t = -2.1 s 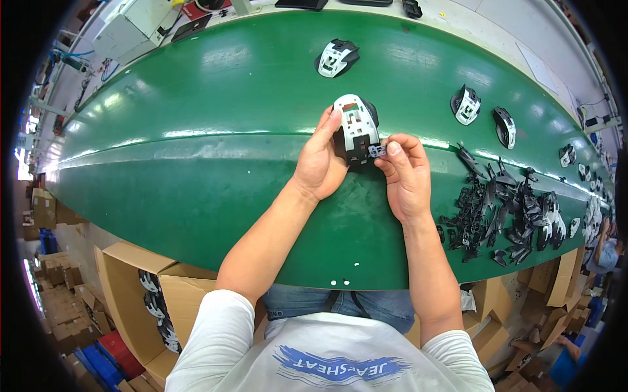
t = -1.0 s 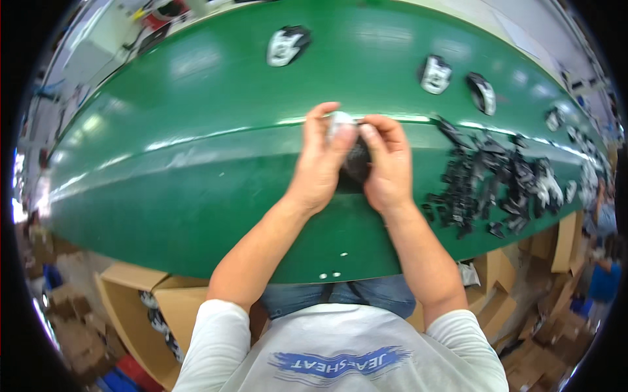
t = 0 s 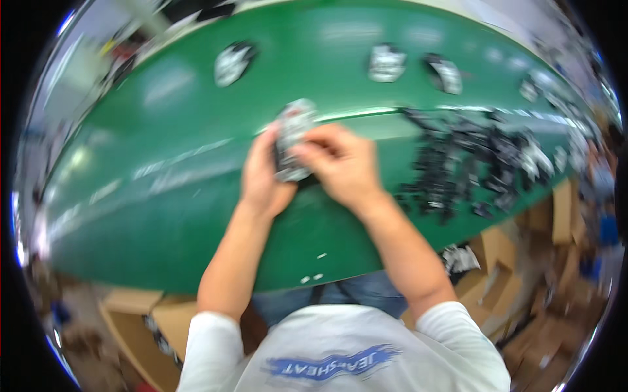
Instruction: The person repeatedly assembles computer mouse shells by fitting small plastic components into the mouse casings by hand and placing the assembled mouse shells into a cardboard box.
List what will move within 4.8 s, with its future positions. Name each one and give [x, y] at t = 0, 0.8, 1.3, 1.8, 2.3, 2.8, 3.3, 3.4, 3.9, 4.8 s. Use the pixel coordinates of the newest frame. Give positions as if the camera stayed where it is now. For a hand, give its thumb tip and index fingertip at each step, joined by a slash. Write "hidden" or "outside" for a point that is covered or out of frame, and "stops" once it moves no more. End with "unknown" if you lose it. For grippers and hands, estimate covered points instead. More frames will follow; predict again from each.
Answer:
black and white mouse shell: [293, 140] [293, 147] [291, 145] [291, 147] [277, 136] [314, 157] [304, 137] [295, 136] [310, 153] [309, 153]
small black plastic clip: hidden [292, 152] [301, 144] [291, 160] [303, 151] [317, 142] [331, 132] [328, 135] [311, 148] [308, 154]
left hand: [268, 124]/[296, 112] [269, 126]/[302, 115] [258, 125]/[298, 110] [257, 128]/[298, 112] [265, 152]/[259, 101] [289, 148]/[304, 123] [284, 143]/[291, 102] [275, 149]/[284, 99] [291, 171]/[308, 114] [294, 157]/[309, 112]
right hand: [296, 150]/[301, 141] [300, 147]/[304, 139] [308, 147]/[308, 132] [303, 157]/[302, 148] [309, 146]/[311, 137] [330, 135]/[329, 128] [336, 133]/[339, 121] [326, 134]/[330, 123] [321, 143]/[326, 135] [315, 153]/[320, 148]

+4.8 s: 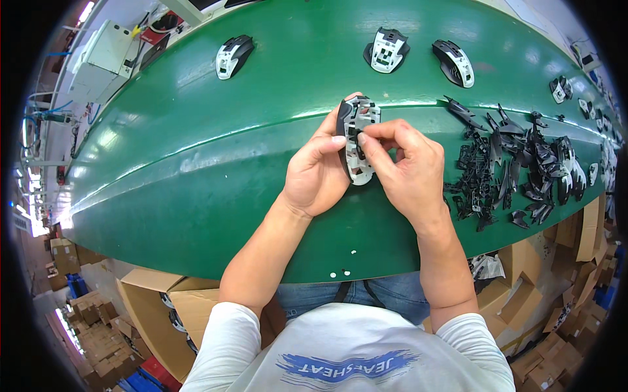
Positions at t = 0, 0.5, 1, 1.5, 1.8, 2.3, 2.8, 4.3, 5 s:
left hand: [342, 142]/[360, 96] [346, 136]/[361, 96] [342, 131]/[357, 98] [347, 133]/[361, 98] [330, 121]/[357, 100] [336, 124]/[350, 97] [348, 140]/[344, 104] [336, 139]/[352, 99] [322, 134]/[337, 103]
right hand: [365, 139]/[371, 135] [368, 135]/[375, 135] [369, 135]/[375, 139] [367, 135]/[374, 138] [367, 136]/[368, 123] [367, 139]/[382, 97] [365, 141]/[379, 98] [376, 150]/[371, 102] [355, 139]/[357, 99]

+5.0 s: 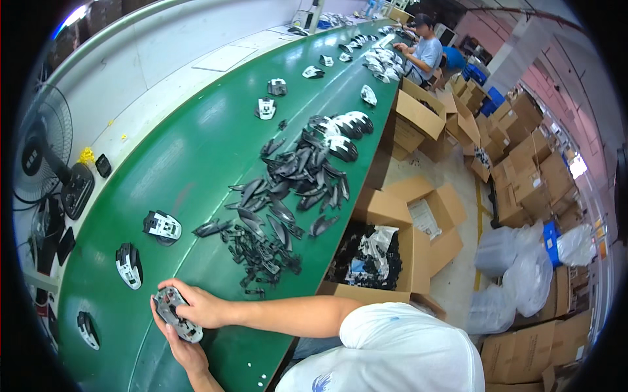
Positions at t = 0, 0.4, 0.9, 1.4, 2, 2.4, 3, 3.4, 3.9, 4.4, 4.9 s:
black and white mouse shell: [178, 314] [187, 371] outside hidden outside hidden hidden hidden hidden hidden hidden
black and white mouse shell: [88, 329] [88, 329] [88, 329] [88, 329] [88, 329] [88, 329] [88, 329] [79, 335] [181, 384] [235, 368] [250, 366]
small black plastic clip: hidden hidden hidden hidden hidden hidden [238, 299] [238, 299] [238, 312] [233, 362] [241, 381]
left hand: [163, 325]/[155, 297] [179, 387]/[160, 362] outside unknown
right hand: [179, 309]/[160, 285] [190, 367]/[159, 349] outside/[180, 391] [237, 301]/[217, 284] [223, 265]/[208, 253] [244, 288]/[224, 276] [254, 279]/[246, 275] [261, 294]/[255, 283] [247, 305]/[243, 303] [242, 352]/[225, 346] [255, 362]/[244, 366]

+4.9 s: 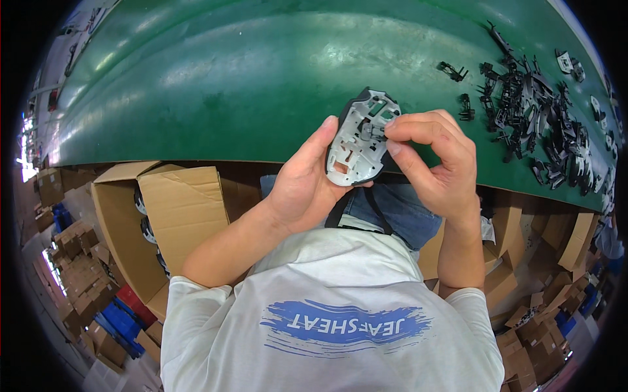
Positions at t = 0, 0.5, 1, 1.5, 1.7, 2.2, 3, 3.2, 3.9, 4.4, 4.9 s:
black and white mouse shell: [362, 137] [365, 152] [368, 160] [375, 163] [377, 158] [383, 156] [358, 140] [356, 140] [362, 113] [389, 122] [389, 126]
small black plastic clip: [373, 131] [363, 158] [361, 165] [369, 167] [369, 159] [380, 156] [376, 141] [377, 137] [383, 127] [388, 119] [382, 128]
left hand: [322, 119]/[370, 120] [337, 124]/[380, 139] [349, 123]/[387, 147] [356, 126]/[392, 145] [350, 123]/[389, 135] [368, 164]/[378, 120] [342, 148]/[337, 90] [344, 149]/[339, 84] [350, 125]/[344, 72] [371, 138]/[371, 73] [365, 141]/[370, 81]
right hand: [399, 143]/[396, 129] [395, 160]/[383, 152] [393, 169]/[392, 163] [405, 175]/[392, 161] [410, 169]/[390, 156] [407, 146]/[406, 104] [366, 153]/[385, 87] [373, 156]/[380, 79] [378, 133]/[397, 51] [396, 141]/[423, 55] [388, 145]/[410, 77]

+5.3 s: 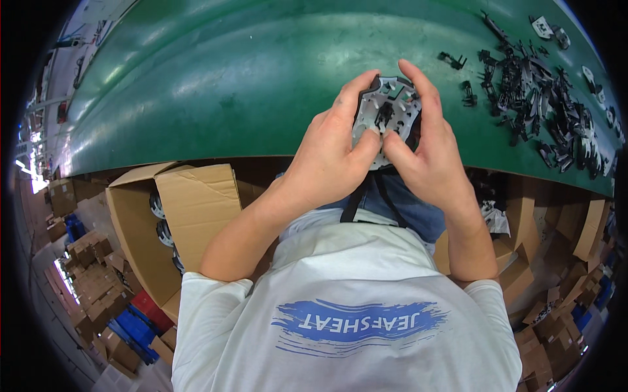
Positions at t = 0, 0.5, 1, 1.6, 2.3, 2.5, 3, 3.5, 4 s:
black and white mouse shell: [387, 118] [400, 120] [385, 133] [160, 192] hidden hidden hidden hidden hidden
small black plastic clip: [385, 117] [390, 120] [376, 131] hidden hidden hidden hidden hidden hidden
black and white mouse shell: outside outside outside outside outside outside outside [280, 13] [342, 91]
small black plastic clip: [451, 61] [451, 61] [451, 61] [429, 57] [397, 53] [389, 53] [401, 52] [407, 81] [338, 91]
left hand: [370, 129]/[372, 77] [369, 143]/[369, 73] [318, 114]/[363, 84] [142, 206]/[154, 176] [151, 209]/[148, 211] [142, 168]/[133, 165] [224, 0]/outside outside [297, 76]/[348, 60]
right hand: [394, 133]/[407, 64] [424, 144]/[410, 57] [407, 156]/[399, 63] [474, 50]/[473, 28] [447, 49]/[439, 33] [413, 58]/[408, 45] [416, 58]/[419, 52] [420, 91]/[425, 79] [370, 92]/[359, 75]

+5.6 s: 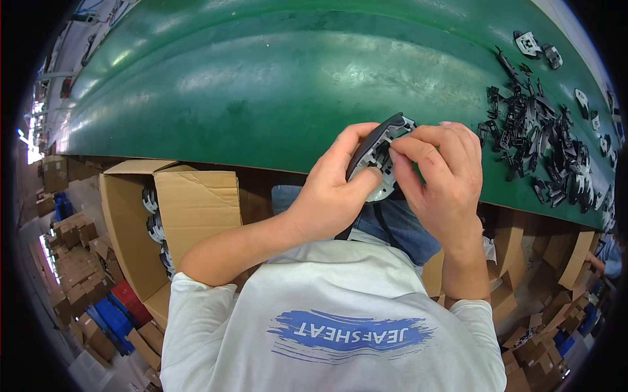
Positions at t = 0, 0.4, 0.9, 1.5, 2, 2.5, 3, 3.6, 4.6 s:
black and white mouse shell: [380, 157] [378, 160] [384, 171] [384, 164] [388, 165] [388, 168] [394, 168] [393, 164] [243, 182]
small black plastic clip: [382, 155] [381, 156] [382, 169] [380, 160] [383, 162] [386, 164] [390, 166] [390, 163] [247, 176]
left hand: [372, 169]/[382, 131] [372, 172]/[379, 135] [375, 183]/[384, 144] [379, 181]/[377, 130] [380, 181]/[378, 133] [377, 181]/[380, 134] [376, 183]/[381, 137] [374, 176]/[377, 133] [194, 173]/[236, 138]
right hand: [399, 155]/[402, 145] [400, 163]/[403, 142] [399, 166]/[401, 123] [397, 168]/[405, 154] [402, 164]/[412, 164] [401, 165]/[404, 155] [397, 184]/[412, 130] [396, 175]/[412, 120] [377, 163]/[382, 109]

